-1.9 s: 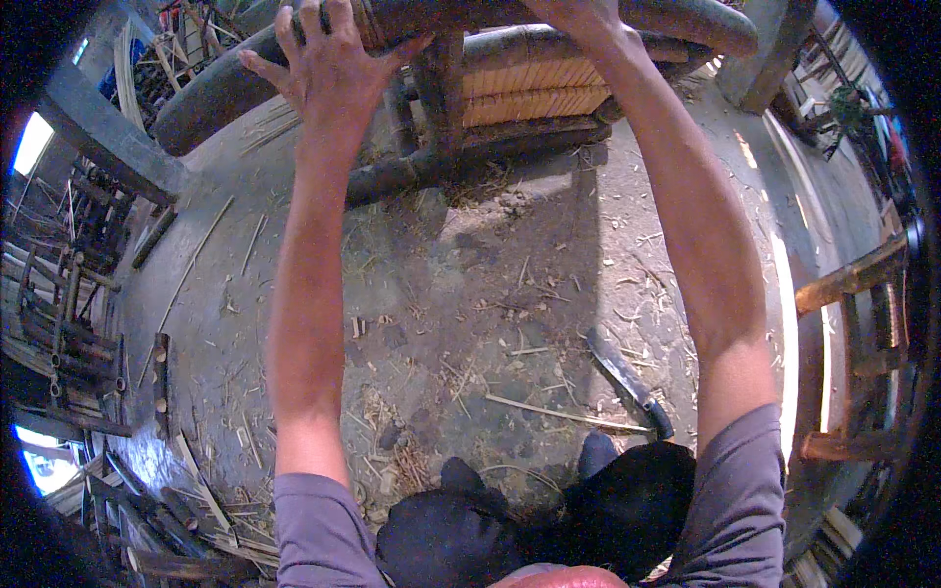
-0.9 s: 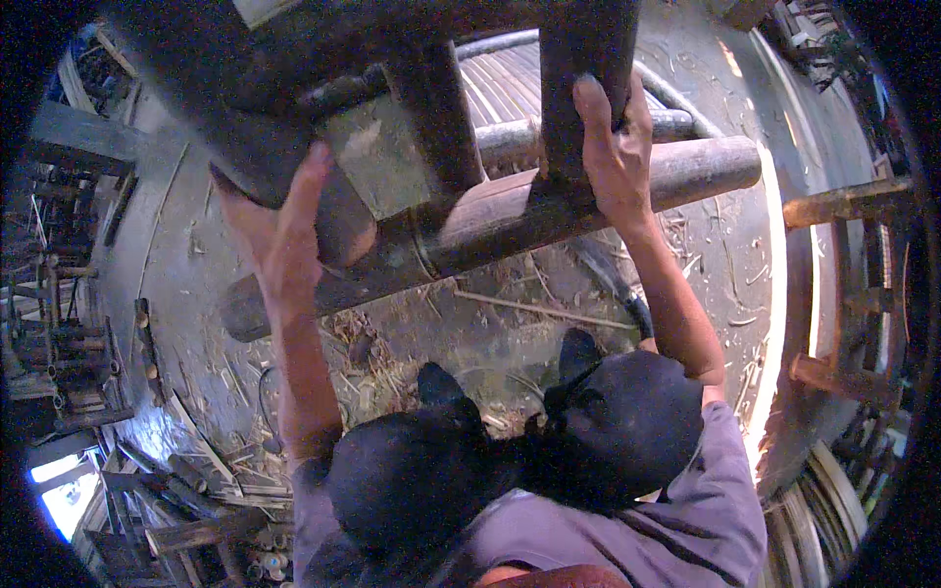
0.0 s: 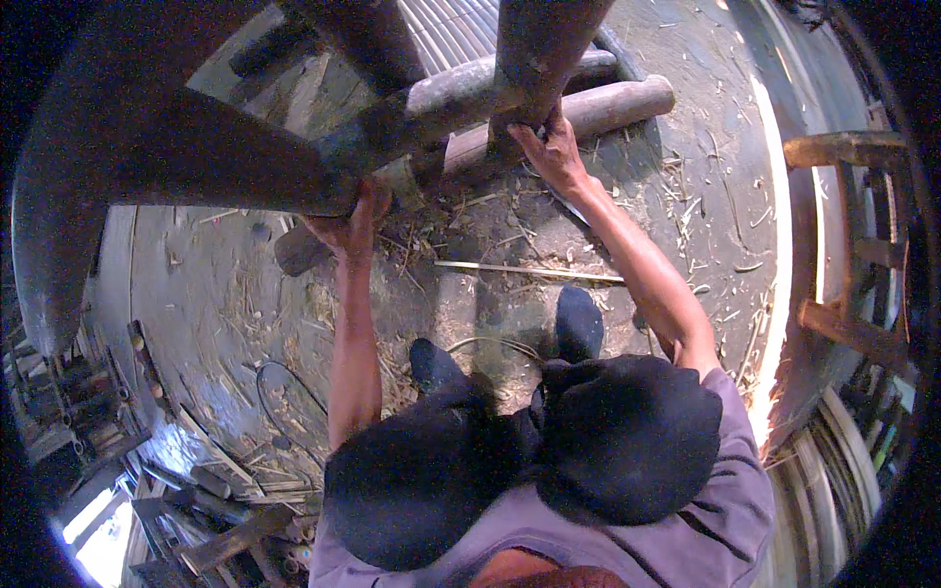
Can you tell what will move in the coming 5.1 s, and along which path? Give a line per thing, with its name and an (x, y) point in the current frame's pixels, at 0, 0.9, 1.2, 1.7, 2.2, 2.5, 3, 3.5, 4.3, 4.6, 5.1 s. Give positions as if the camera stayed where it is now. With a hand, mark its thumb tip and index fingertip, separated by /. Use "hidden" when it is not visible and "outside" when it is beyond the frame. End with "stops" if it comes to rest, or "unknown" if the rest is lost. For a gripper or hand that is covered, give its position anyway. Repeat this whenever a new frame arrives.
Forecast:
bamboo chair frame: (412, 110) (397, 142) stops
black-handled machete: (579, 215) (579, 215) (582, 220) (571, 254) (498, 222) (497, 220) (555, 247) (565, 216) (512, 204) (530, 217) (544, 224)
left hand: (374, 184)/(323, 168) (388, 198)/(336, 184) (388, 198)/(335, 185) (460, 226)/(419, 205) (462, 193)/(455, 158) (461, 191)/(453, 155) (478, 242)/(473, 210) (479, 320)/(473, 302) (507, 376)/(504, 356) (445, 361)/(443, 353) (266, 399)/(253, 398)
right hand: (504, 127)/(526, 85) (629, 259)/(634, 226) (630, 264)/(634, 234) (614, 303)/(626, 282) (533, 261)/(532, 250) (520, 266)/(520, 252) (615, 282)/(617, 257) (614, 243)/(622, 218) (548, 211)/(545, 187) (595, 219)/(595, 195) (629, 241)/(634, 216)

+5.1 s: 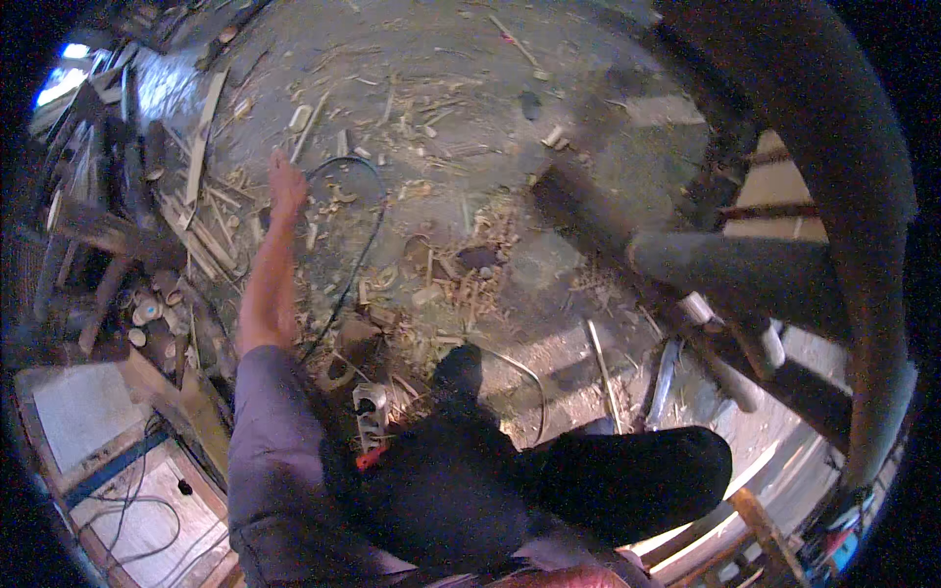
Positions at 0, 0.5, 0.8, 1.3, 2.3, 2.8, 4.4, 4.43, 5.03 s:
black-handled machete: (662, 385) (665, 383) (665, 380) (651, 378) (642, 388) (641, 388) (587, 275) (584, 274) (585, 289)
short thin bamboo strip: (309, 128) (293, 131) (332, 142) (587, 323) (674, 309) (669, 303) (559, 291) (559, 292) (557, 302)
left hand: (299, 168)/(292, 152) (307, 154)/(305, 151) (339, 174)/(343, 160) (515, 314)/(524, 309) (611, 273)/(624, 263) (607, 275)/(619, 265) (541, 293)/(547, 278) (541, 294)/(548, 279) (556, 308)/(564, 296)
right hand: (647, 431)/(664, 424) (647, 432)/(665, 424) (644, 436)/(663, 427) (634, 427)/(656, 423) (626, 434)/(653, 429) (626, 434)/(653, 429) (586, 331)/(581, 308) (586, 328)/(576, 315) (599, 314)/(582, 346)

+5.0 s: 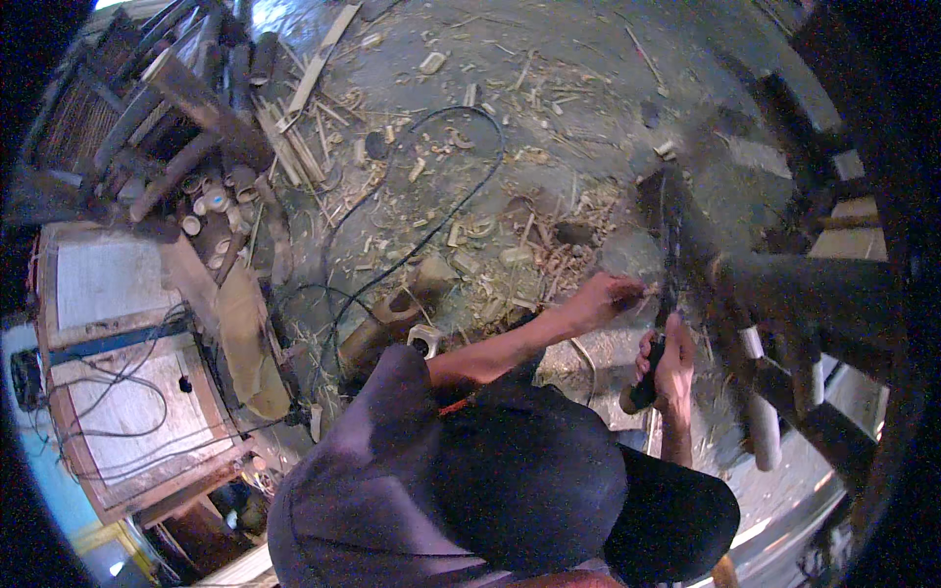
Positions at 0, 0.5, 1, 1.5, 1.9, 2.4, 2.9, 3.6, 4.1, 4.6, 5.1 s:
black-handled machete: (669, 287) (670, 280) (665, 280) (654, 270) (637, 274) (635, 258) (631, 264) (663, 277) (643, 261) (650, 276) (620, 267)
short thin bamboo strip: (641, 293) (646, 293) (644, 286) (628, 284) (607, 292) (612, 286) (609, 283) (621, 288) (608, 290) (611, 254) (585, 262)
left hand: (633, 303)/(643, 294) (634, 304)/(647, 295) (631, 298)/(643, 289) (621, 300)/(628, 283) (591, 300)/(594, 276) (595, 298)/(604, 287) (596, 292)/(599, 284) (600, 303)/(605, 287) (582, 285)/(586, 273) (634, 279)/(637, 271) (583, 272)/(591, 277)
right hand: (677, 313)/(652, 341) (674, 314)/(653, 343) (665, 317)/(647, 334) (644, 320)/(642, 302) (644, 319)/(643, 299) (629, 320)/(649, 290) (629, 317)/(645, 293) (649, 305)/(646, 312) (640, 309)/(653, 295) (637, 311)/(654, 293) (639, 319)/(655, 286)

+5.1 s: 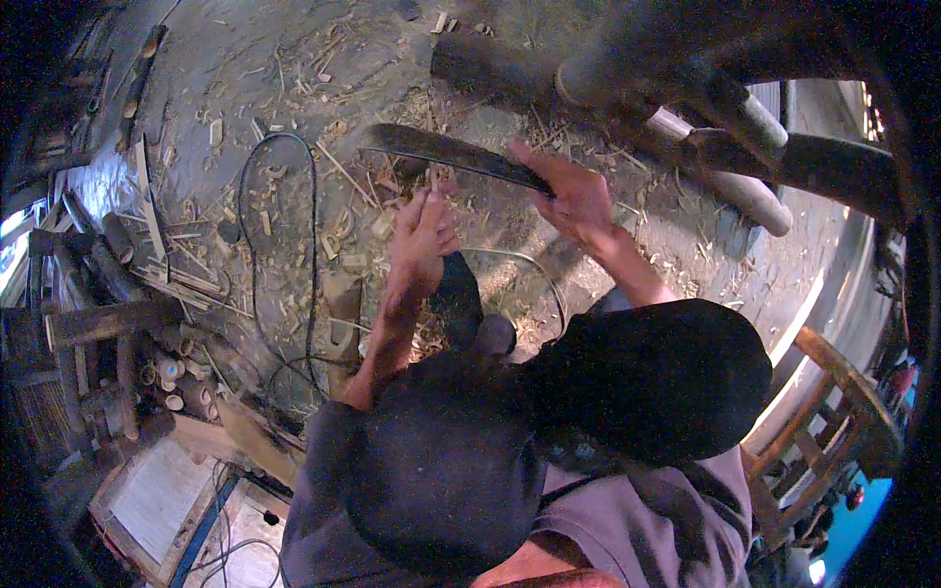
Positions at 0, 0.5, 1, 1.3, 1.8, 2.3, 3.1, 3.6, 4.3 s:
black-handled machete: (470, 159) (413, 202) (386, 159) (402, 189) (415, 165) (406, 205) (458, 109) (435, 144) (416, 186)
short thin bamboo strip: (434, 182) (402, 182) (374, 220) (390, 215) (387, 198) (389, 189) (430, 200) (427, 200) (416, 191)
left hand: (437, 194)/(452, 190) (417, 237)/(422, 234) (375, 267)/(389, 266) (397, 255)/(404, 254) (389, 215)/(404, 212) (397, 233)/(402, 248) (416, 241)/(435, 213) (423, 224)/(430, 193) (414, 235)/(409, 203)
right hand: (530, 189)/(517, 149) (478, 196)/(451, 172) (461, 174)/(448, 146) (465, 182)/(452, 158) (477, 184)/(464, 156) (460, 185)/(450, 176) (450, 161)/(455, 161) (480, 176)/(467, 143) (481, 188)/(467, 157)

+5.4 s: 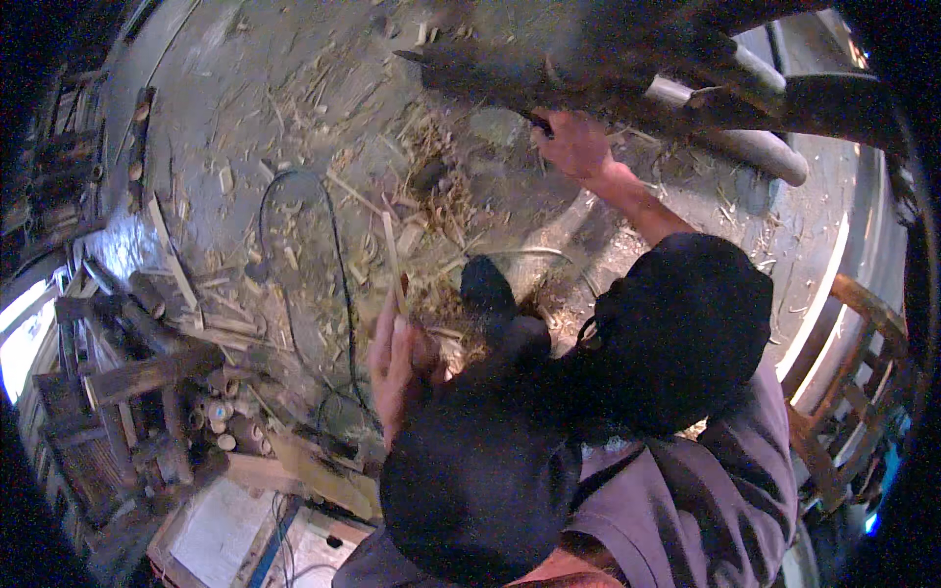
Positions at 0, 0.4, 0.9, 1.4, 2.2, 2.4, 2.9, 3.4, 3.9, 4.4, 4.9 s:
black-handled machete: (493, 96) (459, 143) (462, 188) (512, 173) (554, 178) stops
short thin bamboo strip: (393, 257) (415, 194) (440, 189) (446, 198) (604, 123) (635, 108) (636, 93) (640, 95) (629, 127) (633, 94) (642, 96)
left hand: (408, 299)/(409, 266) (426, 234)/(433, 219) (444, 237)/(453, 241) (446, 243)/(455, 231) (558, 154)/(563, 132) (586, 118)/(609, 100) (587, 110)/(618, 88) (596, 94)/(621, 79) (592, 106)/(621, 86) (589, 106)/(610, 79) (608, 121)/(611, 90)
right hand: (516, 148)/(519, 126) (514, 172)/(510, 155) (513, 172)/(500, 158) (539, 191)/(530, 155) (611, 121)/(600, 127) (653, 107)/(640, 111) (662, 96)/(644, 97) (662, 102)/(644, 108) (663, 119)/(647, 126) (659, 110)/(659, 91) (651, 107)/(646, 89)

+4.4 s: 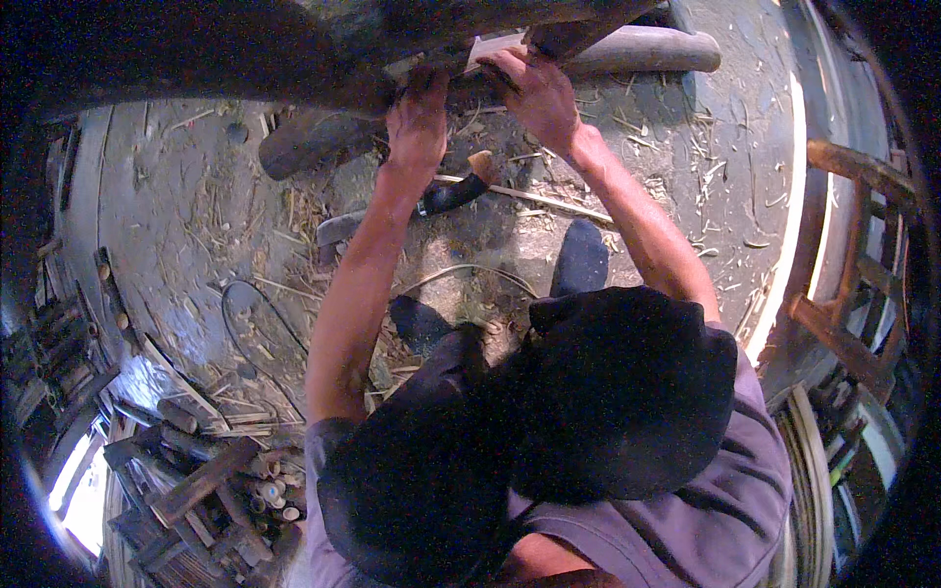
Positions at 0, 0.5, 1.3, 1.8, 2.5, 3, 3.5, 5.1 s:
short thin bamboo strip: (468, 73) (468, 75) (457, 76) (464, 78) (459, 84) (459, 84) (433, 117) (408, 215)
left hand: (437, 107)/(441, 71) (449, 119)/(433, 89) (423, 103)/(416, 92) (413, 102)/(415, 95) (418, 102)/(416, 99) (415, 101)/(413, 97) (408, 136)/(405, 129) (369, 208)/(382, 201)
right hand: (499, 76)/(486, 58) (484, 80)/(469, 65) (483, 75)/(470, 58) (501, 68)/(497, 50) (488, 78)/(477, 62) (496, 82)/(477, 66) (474, 107)/(466, 93) (426, 217)/(436, 223)

